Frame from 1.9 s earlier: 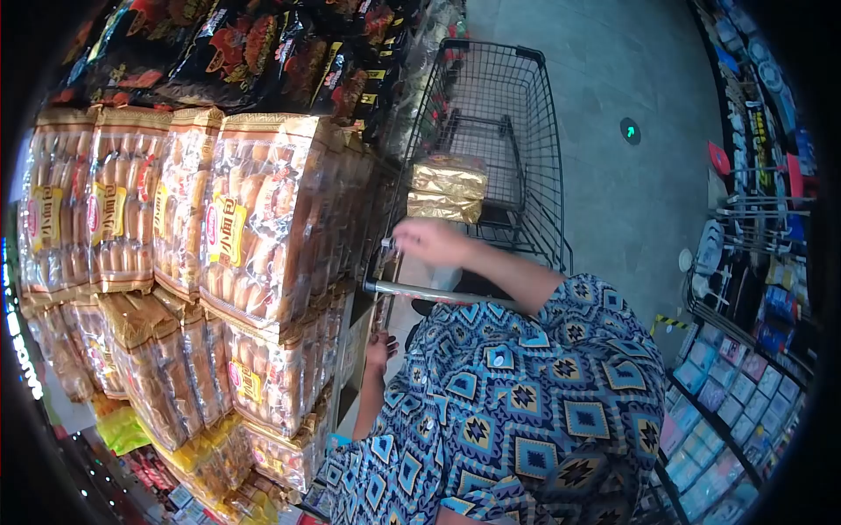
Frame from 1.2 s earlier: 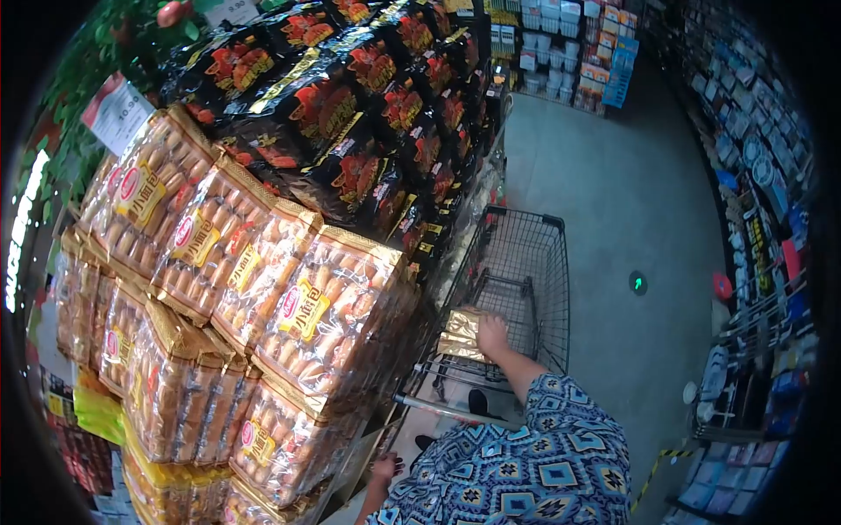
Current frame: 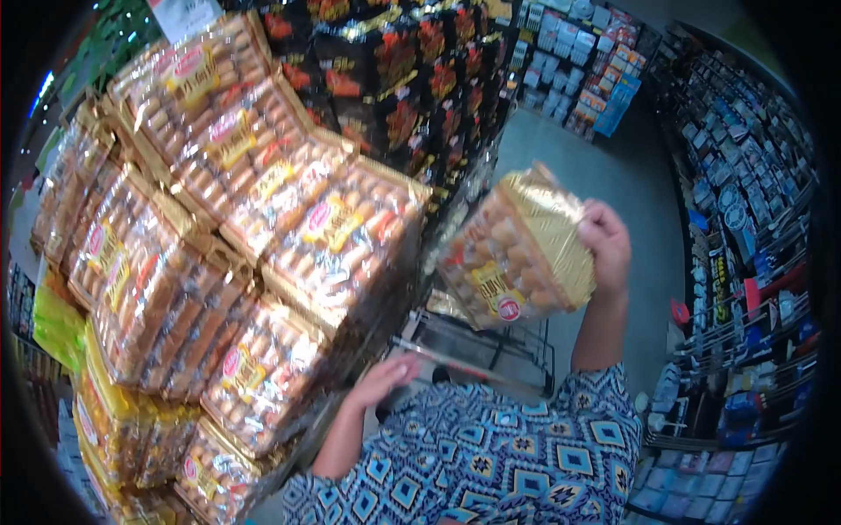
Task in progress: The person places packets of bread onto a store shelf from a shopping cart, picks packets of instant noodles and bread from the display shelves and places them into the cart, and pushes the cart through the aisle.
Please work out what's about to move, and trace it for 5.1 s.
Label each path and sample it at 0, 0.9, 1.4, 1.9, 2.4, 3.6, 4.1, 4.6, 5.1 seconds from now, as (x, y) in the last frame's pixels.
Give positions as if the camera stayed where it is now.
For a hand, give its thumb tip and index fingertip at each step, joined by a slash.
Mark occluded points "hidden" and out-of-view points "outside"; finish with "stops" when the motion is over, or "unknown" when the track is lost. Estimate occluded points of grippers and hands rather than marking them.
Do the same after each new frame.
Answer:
gold-edged packet of bread rolls: (515, 252) (432, 366) (382, 359) (243, 370) (260, 396) (257, 368) stops
left hand: (404, 366)/(415, 357) (410, 398)/(369, 323) (350, 404)/(325, 356) (230, 443)/(236, 399) (254, 449)/(254, 421) (215, 436)/(200, 427) (216, 437)/(189, 433) (287, 393)/(251, 366) (347, 411)/(351, 395)
right hand: (575, 227)/(577, 233) (490, 325)/(489, 321) (429, 256)/(390, 263) (381, 397)/(340, 336) (356, 376)/(341, 355) (366, 284)/(372, 226) (381, 281)/(384, 232) unknown

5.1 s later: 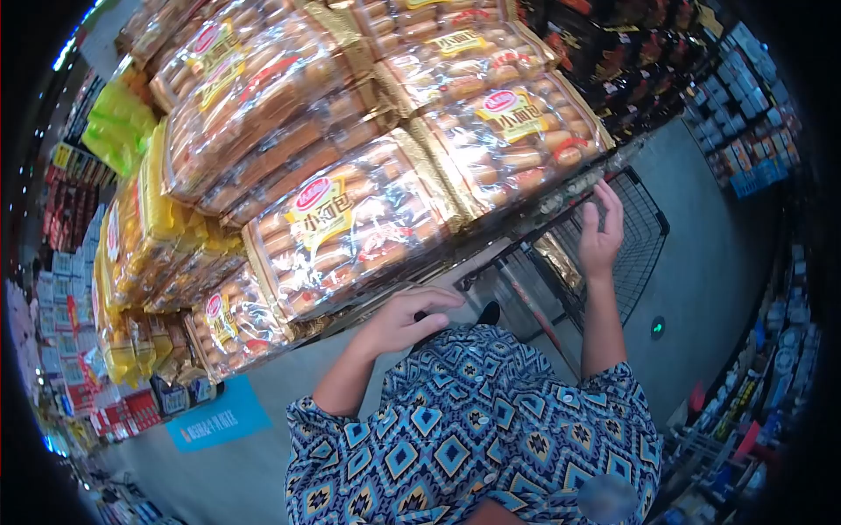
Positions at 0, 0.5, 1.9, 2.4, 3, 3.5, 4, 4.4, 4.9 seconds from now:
gold-edged packet of bread rolls: (559, 262) (559, 262) (601, 241) (670, 235) (521, 367) (442, 377) (372, 318) (343, 337) (245, 351)
left hand: (446, 322)/(457, 305) (387, 350)/(387, 352) (438, 325)/(435, 325) (454, 316)/(451, 306) (473, 375)/(460, 296) (419, 406)/(413, 345) (311, 383)/(302, 339) (306, 394)/(292, 351) (222, 408)/(218, 385)
right hand: (589, 205)/(596, 189) (602, 291)/(604, 291) (616, 243)/(618, 246) (726, 257)/(722, 257) (619, 379)/(622, 374) (483, 387)/(498, 380) (437, 386)/(433, 309) (383, 410)/(375, 330) (376, 388)/(365, 359)

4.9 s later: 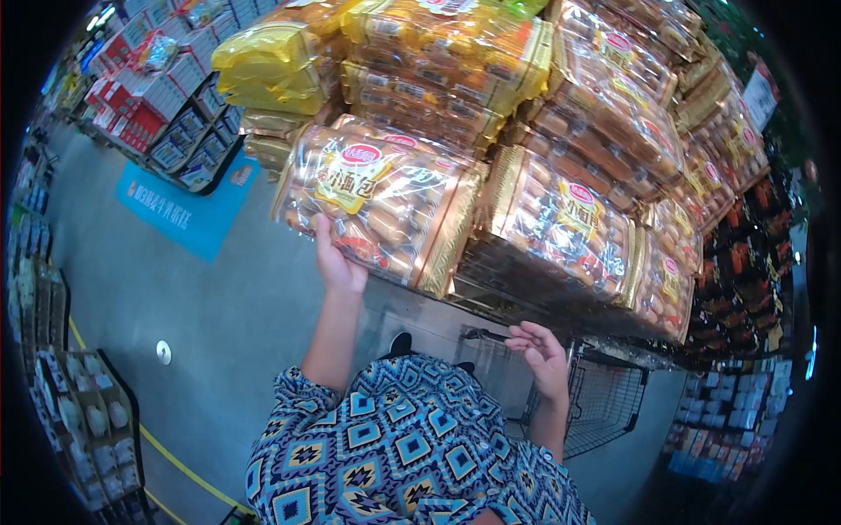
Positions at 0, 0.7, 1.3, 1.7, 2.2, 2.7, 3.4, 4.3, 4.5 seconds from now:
gold-edged packet of bread rolls: (377, 203) (395, 184) (399, 164) (404, 174) stops
wire shopping cart: (598, 400) (598, 400) (598, 400) (598, 400) (598, 400) (598, 400) (598, 400) (668, 454) (677, 461)
left hand: (321, 217)/(342, 196) (420, 245)/(361, 210) (434, 255)/(427, 230) (407, 248)/(398, 221) (364, 221)/(347, 199) (414, 255)/(415, 265) (432, 321)/(428, 323) (584, 374)/(577, 372) (596, 386)/(587, 385)
right hand: (532, 351)/(528, 324) (522, 355)/(522, 332) (524, 359)/(522, 338) (519, 361)/(518, 341) (515, 364)/(516, 343) (512, 368)/(514, 363) (511, 418)/(513, 419) (576, 445)/(586, 439) (585, 450)/(595, 444)

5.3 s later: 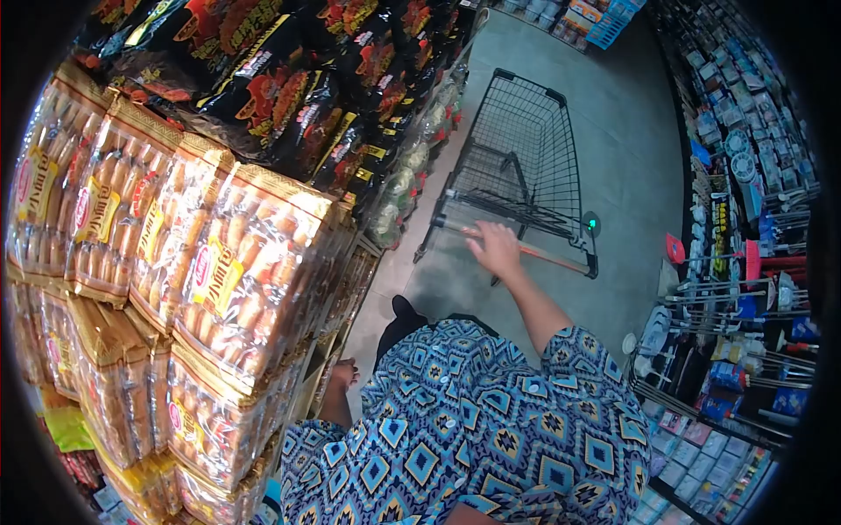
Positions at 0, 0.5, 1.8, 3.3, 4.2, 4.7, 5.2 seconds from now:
wire shopping cart: (515, 171) (519, 141) (509, 139) (441, 254) stops
black instant noodle multipack: hidden hidden (220, 49) (220, 49) (211, 29) (177, 24) (369, 76)
left hand: (353, 359)/(357, 363) (373, 309)/(374, 311) (375, 317)/(377, 322) (390, 356)/(401, 360) (388, 345)/(401, 351) (390, 351)/(404, 355) (358, 291)/(365, 284)
right hand: (471, 242)/(481, 226) (485, 194)/(494, 188) (424, 209)/(428, 203) outside outside unknown

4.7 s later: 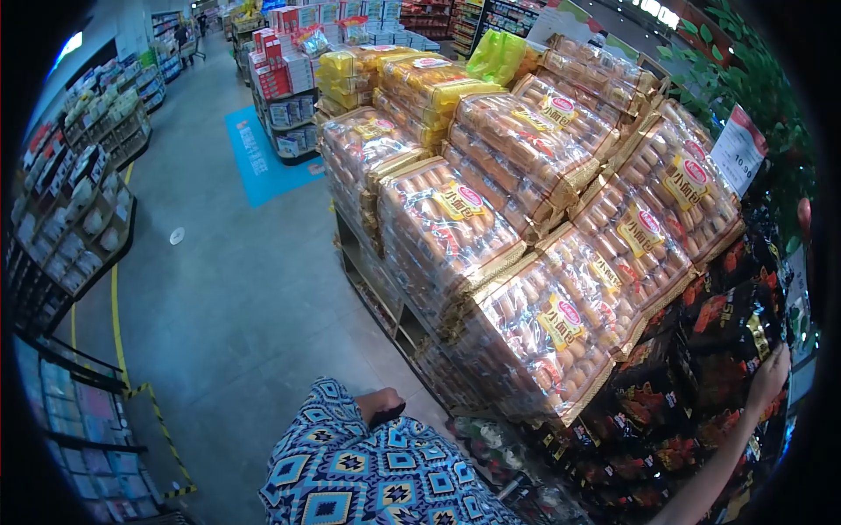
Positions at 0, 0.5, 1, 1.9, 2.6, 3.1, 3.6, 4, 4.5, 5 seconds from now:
black instant noodle multipack: (729, 331) (646, 474) (535, 470) (509, 451) (528, 466) (524, 487) (538, 498) (545, 503) outside outside
left hand: (403, 401)/(392, 408) (486, 414)/(484, 419) (520, 437)/(555, 435) (527, 392)/(543, 423) (536, 412)/(548, 443) (537, 440)/(539, 464) (547, 465)/(544, 485) (553, 472)/(547, 497) (524, 450)/(518, 467) (437, 416)/(430, 413)
right hand: (779, 346)/(783, 342) (724, 462)/(721, 451) (593, 489)/(597, 483) (550, 495)/(560, 465) (589, 479)/(594, 461) outside outside outside outside outside

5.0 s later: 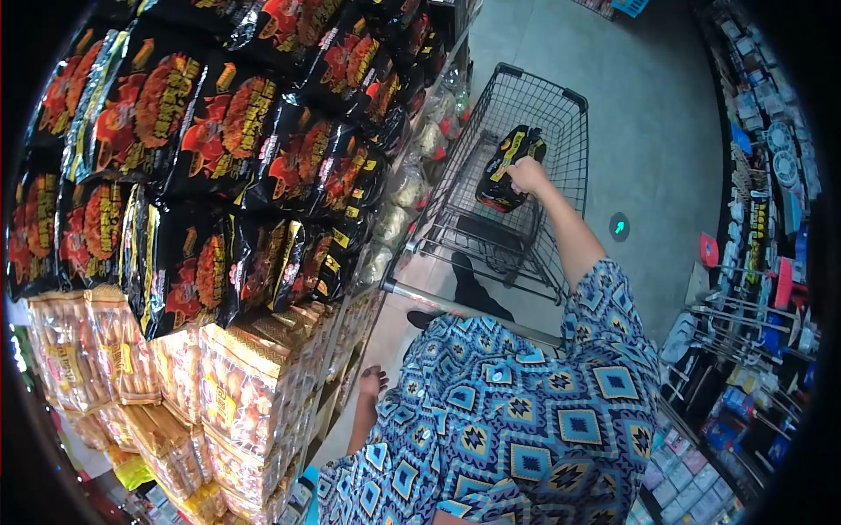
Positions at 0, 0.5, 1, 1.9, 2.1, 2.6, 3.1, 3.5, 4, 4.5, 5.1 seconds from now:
black instant noodle multipack: (510, 168) (480, 175) (469, 192) (391, 319) (391, 319) (391, 319) hidden hidden hidden hidden hidden
black instant noodle multipack: (181, 266) (181, 266) (181, 266) (175, 266) (185, 251) (184, 257) (173, 277) (150, 326) (312, 343) (320, 328) (338, 331)
left hand: (378, 365)/(380, 366) (384, 358)/(386, 359) (381, 363)/(383, 361) (380, 382)/(384, 381) (381, 383)/(386, 382) (378, 382)/(380, 380) (363, 365)/(365, 360) (337, 379)/(344, 359) (321, 389)/(338, 367) (299, 375)/(315, 349) (295, 423)/(305, 375)
right hand: (509, 168)/(515, 182) (476, 184)/(480, 191) (480, 203)/(479, 208) (129, 296)/(117, 290) (135, 284)/(122, 272) (143, 287)/(138, 282) (115, 301)/(114, 299) (81, 363)/(77, 365) (231, 475)/(224, 472) (280, 409)/(255, 378) (321, 378)/(302, 368)

